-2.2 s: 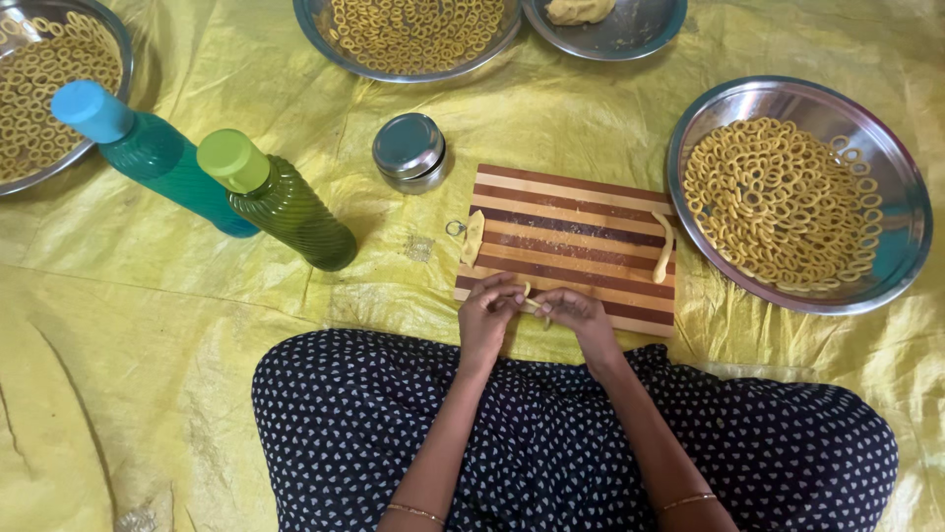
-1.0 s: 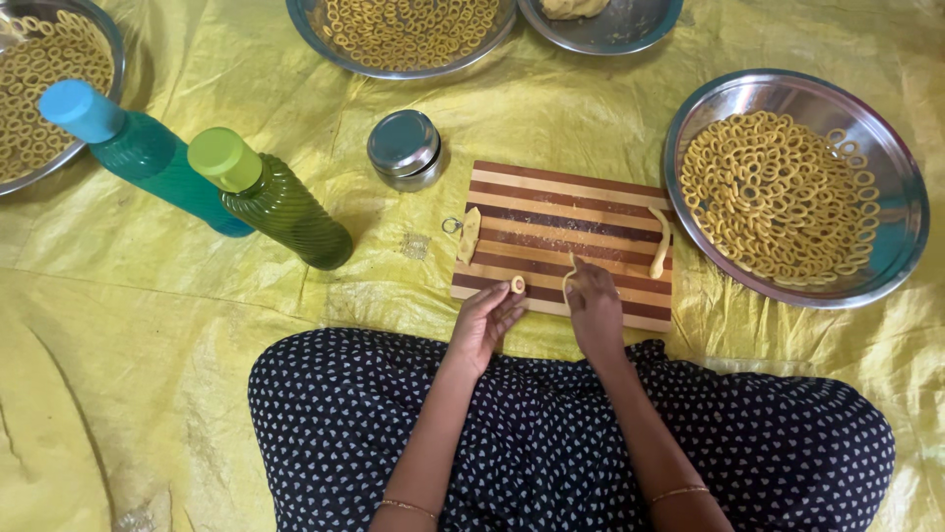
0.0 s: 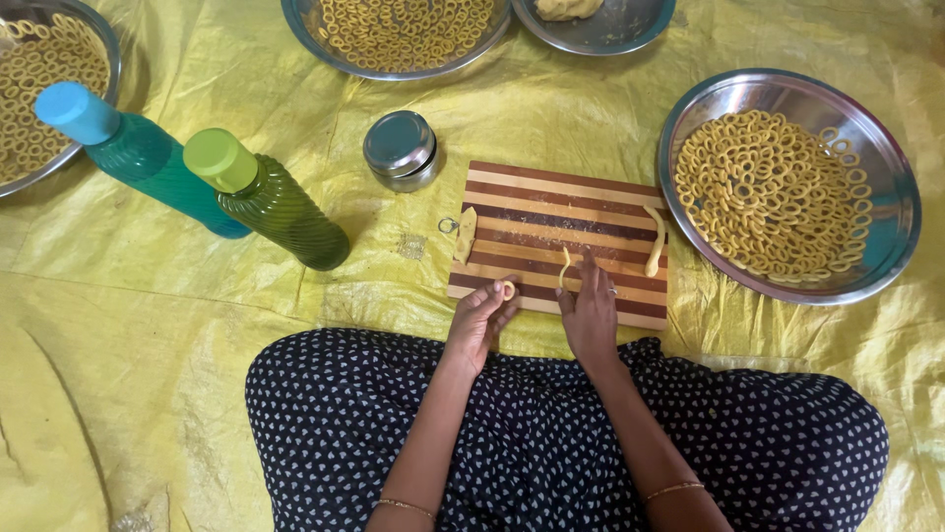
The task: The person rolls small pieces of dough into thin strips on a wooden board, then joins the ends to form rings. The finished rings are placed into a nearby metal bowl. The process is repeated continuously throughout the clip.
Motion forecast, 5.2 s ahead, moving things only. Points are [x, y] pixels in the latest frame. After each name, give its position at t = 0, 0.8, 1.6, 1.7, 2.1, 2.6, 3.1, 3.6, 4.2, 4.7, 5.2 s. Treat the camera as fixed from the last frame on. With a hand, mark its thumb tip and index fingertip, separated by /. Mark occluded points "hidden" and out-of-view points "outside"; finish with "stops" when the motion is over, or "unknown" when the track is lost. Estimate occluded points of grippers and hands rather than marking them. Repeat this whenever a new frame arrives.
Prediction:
left hand: [505, 284]/[513, 294] [503, 282]/[513, 283] [491, 279]/[507, 282] [491, 278]/[507, 284] [499, 279]/[512, 287] [502, 282]/[512, 288] [501, 280]/[514, 285] [510, 287]/[516, 287] [518, 299]/[518, 284] [511, 292]/[517, 286] [525, 307]/[526, 298]
right hand: [560, 288]/[590, 248] [560, 290]/[587, 251] [557, 291]/[586, 250] [557, 292]/[586, 251] [556, 290]/[585, 250] [556, 291]/[584, 251] [556, 290]/[585, 251] [556, 290]/[584, 251] [558, 290]/[584, 252] [558, 289]/[583, 250] [532, 303]/[525, 286]

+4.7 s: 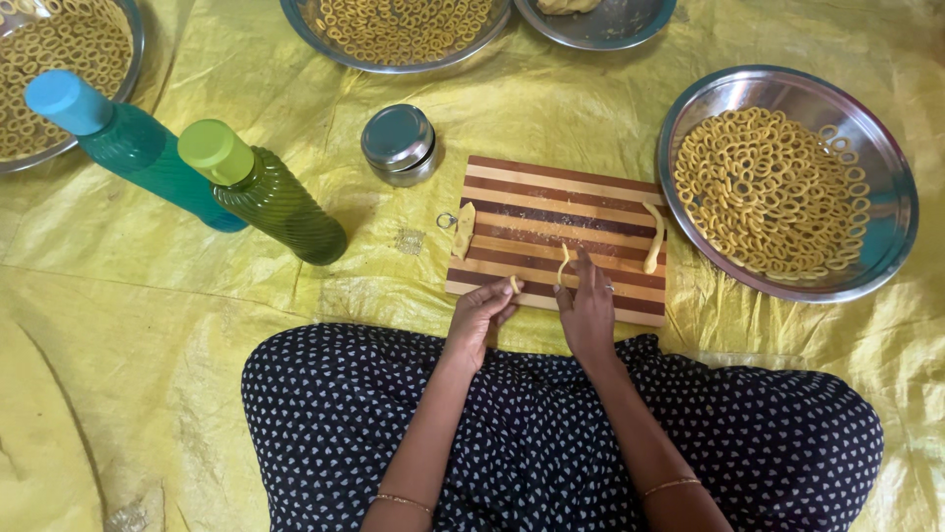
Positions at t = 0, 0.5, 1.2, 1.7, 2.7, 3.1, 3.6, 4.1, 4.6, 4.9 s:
small dough ring: [514, 284] [524, 295] [623, 249] [686, 220] hidden hidden hidden hidden hidden hidden
thin dough strip: [563, 265] [563, 265] [563, 265] [563, 265] [563, 265] [540, 289] [541, 291] [535, 291] [517, 294] [521, 292]
left hand: [511, 290]/[517, 283] [525, 304]/[526, 295] [502, 290]/[506, 285] [498, 289]/[505, 289] [503, 290]/[508, 289] [509, 293]/[521, 264] [526, 309]/[533, 309] [510, 301]/[518, 296] stops
right hand: [558, 286]/[583, 247] [532, 300]/[525, 283] [618, 239]/[617, 231] [694, 208]/[688, 206] [552, 292]/[575, 280] [552, 294]/[550, 292] [567, 282]/[557, 279] [561, 293]/[558, 287] [528, 308]/[528, 303] [529, 303]/[529, 299]

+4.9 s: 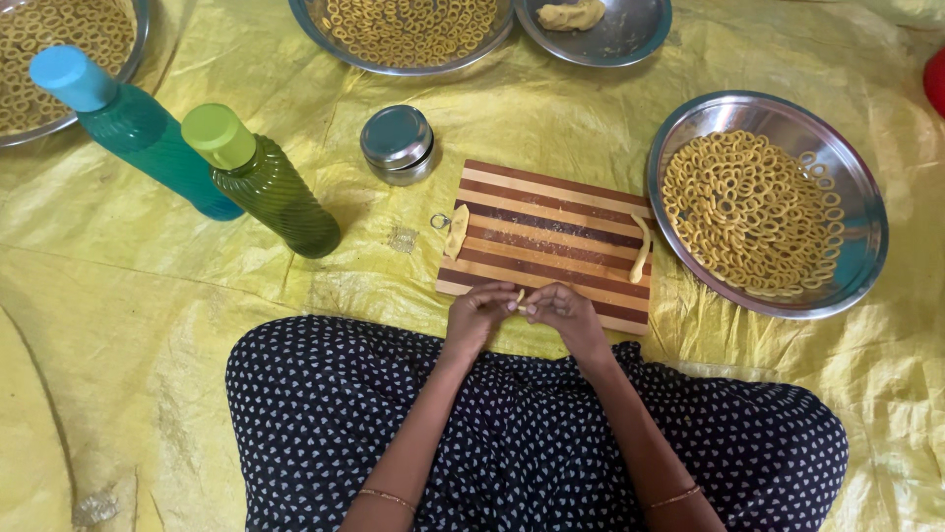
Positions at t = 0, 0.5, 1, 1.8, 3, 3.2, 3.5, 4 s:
right hand: [529, 310]/[529, 306] [535, 305]/[534, 303] [566, 294]/[563, 288] [562, 287]/[559, 282] stops

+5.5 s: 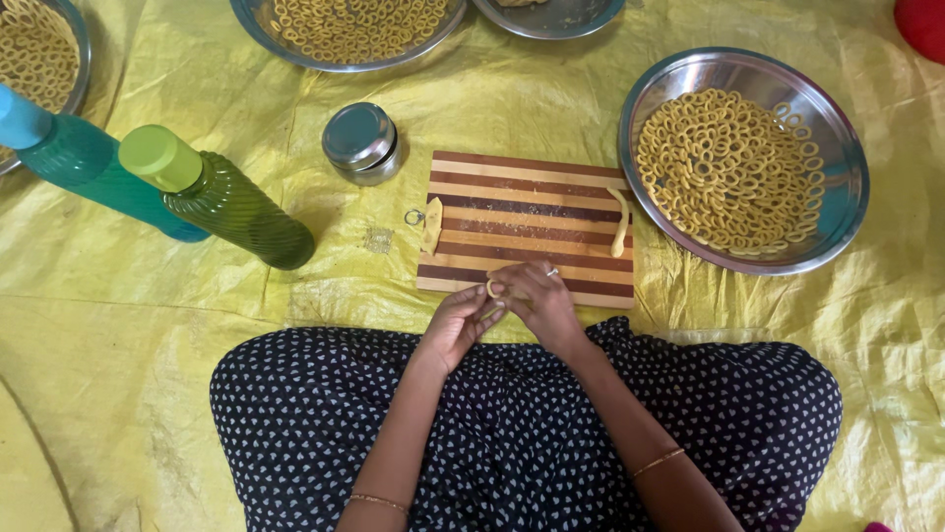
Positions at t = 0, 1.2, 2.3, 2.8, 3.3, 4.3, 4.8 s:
thin dough strip: [495, 288] [496, 294] [614, 207] [642, 179] hidden hidden hidden
left hand: [484, 288]/[496, 290] [481, 279]/[504, 293] [466, 277]/[483, 282] stops
right hand: [498, 297]/[495, 278] [503, 300]/[496, 275] [616, 218]/[611, 203] [657, 178]/[643, 167] [658, 178]/[650, 167] [648, 189]/[646, 185] [645, 194]/[645, 188]

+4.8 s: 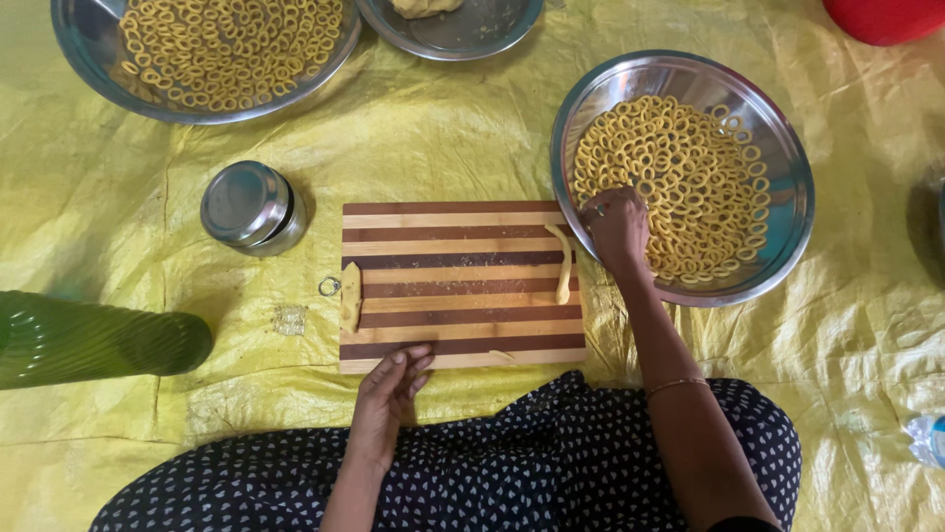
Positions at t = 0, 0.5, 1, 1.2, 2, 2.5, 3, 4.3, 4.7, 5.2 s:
long tapered dough piece: [565, 265] [565, 265] [565, 265] [565, 265] [565, 265] [550, 261] [453, 381] [547, 281] [558, 285] [511, 322]
short dough piece: hidden hidden hidden hidden hidden hidden hidden [426, 356] [334, 293] [350, 265]
left hand: [404, 353]/[422, 352] [402, 353]/[422, 351] [405, 352]/[423, 350] [403, 351]/[423, 348] [410, 351]/[431, 348] [407, 357]/[427, 355] [449, 385]/[458, 357] [424, 365]/[439, 353] [343, 325]/[332, 278] [382, 303]/[352, 272]
right hand: [587, 219]/[587, 213] [595, 202]/[593, 197] [566, 199]/[574, 193] [562, 210]/[571, 199] [510, 352]/[508, 333] [535, 306]/[546, 287] [481, 368]/[467, 354] [548, 305]/[548, 276] [548, 311]/[553, 293] [520, 330]/[512, 304]

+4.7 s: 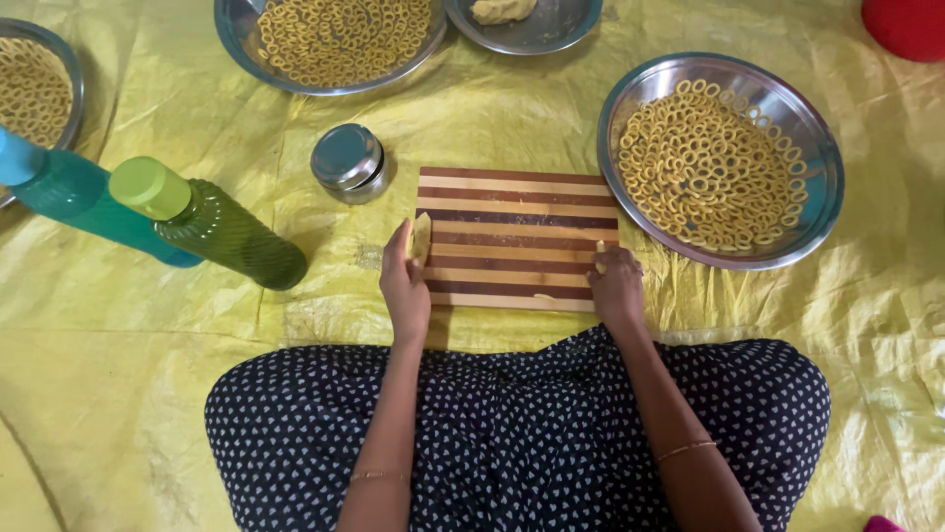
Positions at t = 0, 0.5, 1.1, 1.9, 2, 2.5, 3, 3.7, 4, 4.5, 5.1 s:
long tapered dough piece: [601, 254] [558, 280] [546, 297] [533, 285] [532, 285] [532, 278] hidden hidden hidden hidden hidden
short dough piece: [411, 236] [423, 222] [419, 243] [419, 240] [419, 240] hidden hidden hidden hidden hidden hidden
left hand: [416, 264]/[411, 222] [446, 255]/[424, 227] [408, 262]/[402, 247] [402, 270]/[413, 229] [401, 268]/[414, 225] [389, 253]/[418, 227] [428, 252]/[437, 199] [497, 266]/[494, 237] [495, 270]/[494, 237] [501, 269]/[496, 238] [506, 274]/[498, 241]
right hand: [591, 275]/[596, 261] [565, 285]/[559, 262] [553, 302]/[544, 294] [551, 288]/[531, 277] [549, 292]/[530, 279] [550, 290]/[531, 273] [514, 316]/[534, 277] [513, 245]/[539, 212] [520, 167]/[549, 134] [519, 184]/[553, 154] [527, 286]/[550, 251]

